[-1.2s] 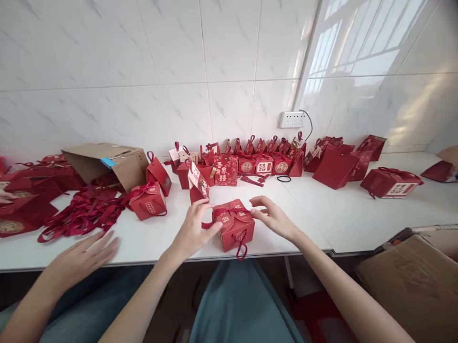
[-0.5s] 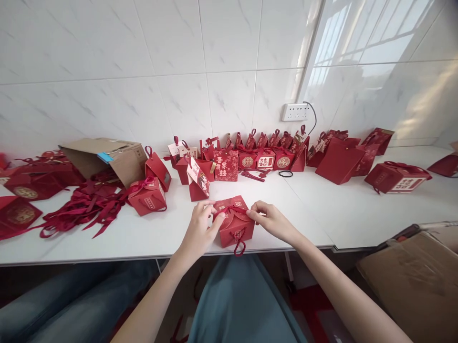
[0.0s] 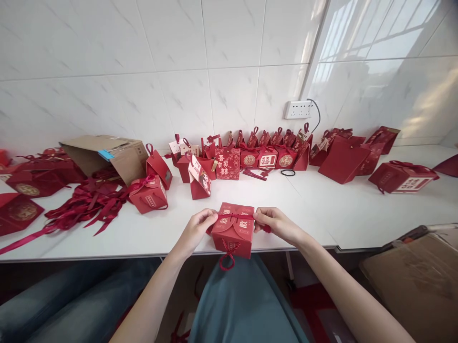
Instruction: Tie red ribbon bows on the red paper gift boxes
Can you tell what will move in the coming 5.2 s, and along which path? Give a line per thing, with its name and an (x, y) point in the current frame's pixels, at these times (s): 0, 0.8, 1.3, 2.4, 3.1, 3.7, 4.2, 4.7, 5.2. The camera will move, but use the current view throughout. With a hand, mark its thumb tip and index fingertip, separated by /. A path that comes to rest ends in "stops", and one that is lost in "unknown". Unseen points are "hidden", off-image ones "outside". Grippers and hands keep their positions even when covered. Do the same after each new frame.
red gift box with ribbon and cord handle: (234, 230) (258, 222) (258, 223) (258, 225) (258, 227) (258, 232) (256, 227) stops
left hand: (219, 214)/(213, 224) (230, 206)/(221, 217) (233, 216)/(224, 226) (236, 212)/(234, 211) (233, 164)/(242, 173) (234, 160)/(249, 158) (228, 197)/(226, 202) (245, 217)/(232, 224) (243, 213)/(231, 221)
right hand: (251, 212)/(259, 225) (268, 191)/(276, 201) (278, 208)/(288, 219) (271, 195)/(278, 205) (297, 159)/(279, 167) (302, 158)/(273, 160) (284, 200)/(287, 204) (276, 211)/(274, 215) (272, 216)/(285, 218)

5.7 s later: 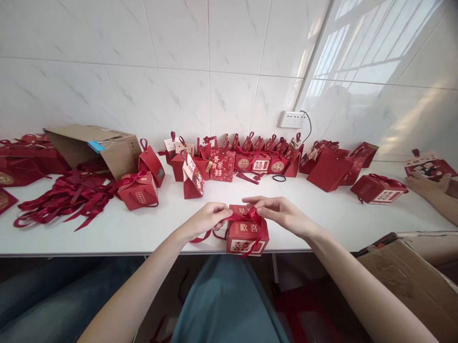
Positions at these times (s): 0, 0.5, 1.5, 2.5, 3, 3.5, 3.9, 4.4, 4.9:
left hand: (234, 212)/(227, 220) (228, 221)/(232, 217) (230, 207)/(225, 216) (240, 202)/(238, 205) (242, 220)/(240, 219) (240, 217)/(242, 219) (244, 210)/(246, 222) (245, 210)/(246, 223) (242, 207)/(245, 222)
right hand: (254, 210)/(253, 218) (249, 213)/(241, 208) (245, 210)/(241, 206) (243, 213)/(245, 205) (249, 213)/(252, 209) (255, 216)/(256, 220) (256, 211)/(251, 218) (277, 204)/(268, 202) (251, 219)/(252, 224)

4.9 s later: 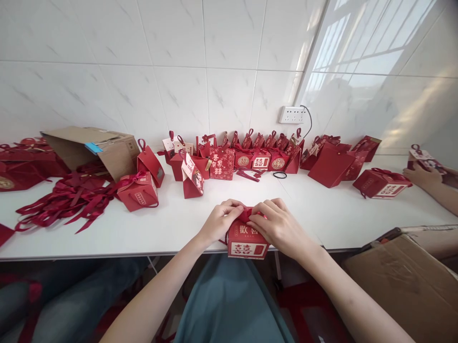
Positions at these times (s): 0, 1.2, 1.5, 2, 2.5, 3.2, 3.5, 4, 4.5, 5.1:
left hand: (243, 206)/(246, 221) (240, 222)/(235, 230) (236, 221)/(234, 226) (236, 216)/(233, 224) (236, 217)/(233, 226) (238, 215)/(231, 226) (234, 215)/(227, 227) (236, 216)/(227, 227) (235, 217)/(233, 218) (235, 221)/(252, 221)
right hand: (252, 218)/(253, 223) (257, 224)/(262, 229) (256, 219)/(268, 228) (255, 219)/(264, 229) (259, 220)/(266, 228) (260, 216)/(263, 231) (263, 219)/(268, 230) (268, 219)/(280, 231) (239, 210)/(243, 214) (263, 200)/(265, 210)

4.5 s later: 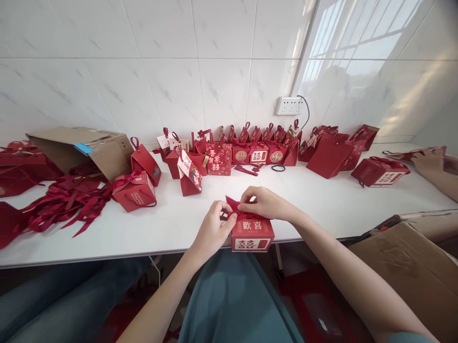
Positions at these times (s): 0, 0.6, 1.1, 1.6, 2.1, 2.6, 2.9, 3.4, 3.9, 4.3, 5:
left hand: (234, 213)/(232, 214) (234, 216)/(251, 216) (235, 216)/(253, 214) (235, 217)/(255, 213) (236, 213)/(231, 215) (234, 212)/(232, 218) (236, 214)/(237, 217) (232, 207)/(231, 220) (229, 211)/(225, 215) (233, 214)/(227, 227) (211, 206)/(217, 206)
right hand: (237, 206)/(242, 210) (262, 194)/(264, 204) (266, 200)/(269, 203) (253, 190)/(254, 188) (264, 209)/(278, 226) (264, 211)/(276, 227) (264, 210)/(276, 227) (264, 211)/(275, 227) (265, 210)/(276, 226) (266, 210)/(277, 225) (262, 232)/(275, 202)

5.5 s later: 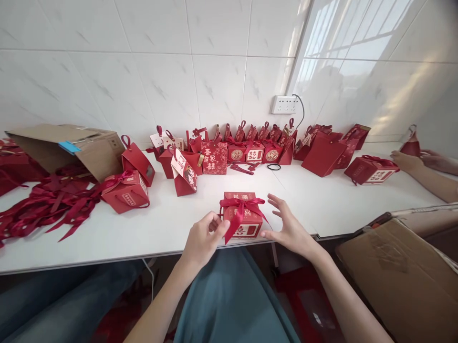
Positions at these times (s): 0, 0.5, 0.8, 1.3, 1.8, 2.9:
red gift box with ribbon and cord handle: (242, 215) (242, 216) (243, 220) (250, 222) (255, 222) (318, 208)
left hand: (227, 218)/(220, 231) (236, 231)/(233, 247) (220, 238)/(216, 254) (220, 217)/(217, 227) (270, 267)/(282, 268) (258, 214)/(256, 212)
right hand: (259, 229)/(267, 194) (247, 231)/(254, 188) (248, 237)/(254, 190) (254, 243)/(271, 187) (259, 245)/(285, 189) (316, 227)/(363, 177)

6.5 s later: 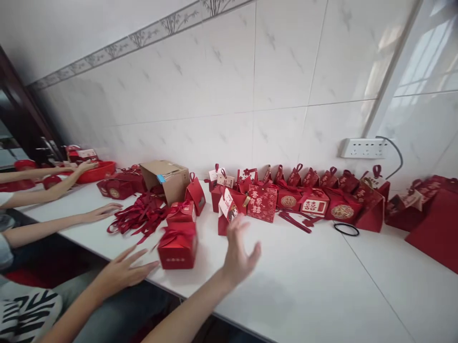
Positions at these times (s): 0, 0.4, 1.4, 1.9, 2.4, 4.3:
red triangular cartoon box with white tag: (228, 212) (226, 209) (367, 242) (379, 238) (405, 229) (405, 229)
right hand: (211, 255)/(223, 216) (331, 342)/(318, 320) (369, 250)/(376, 244) unknown

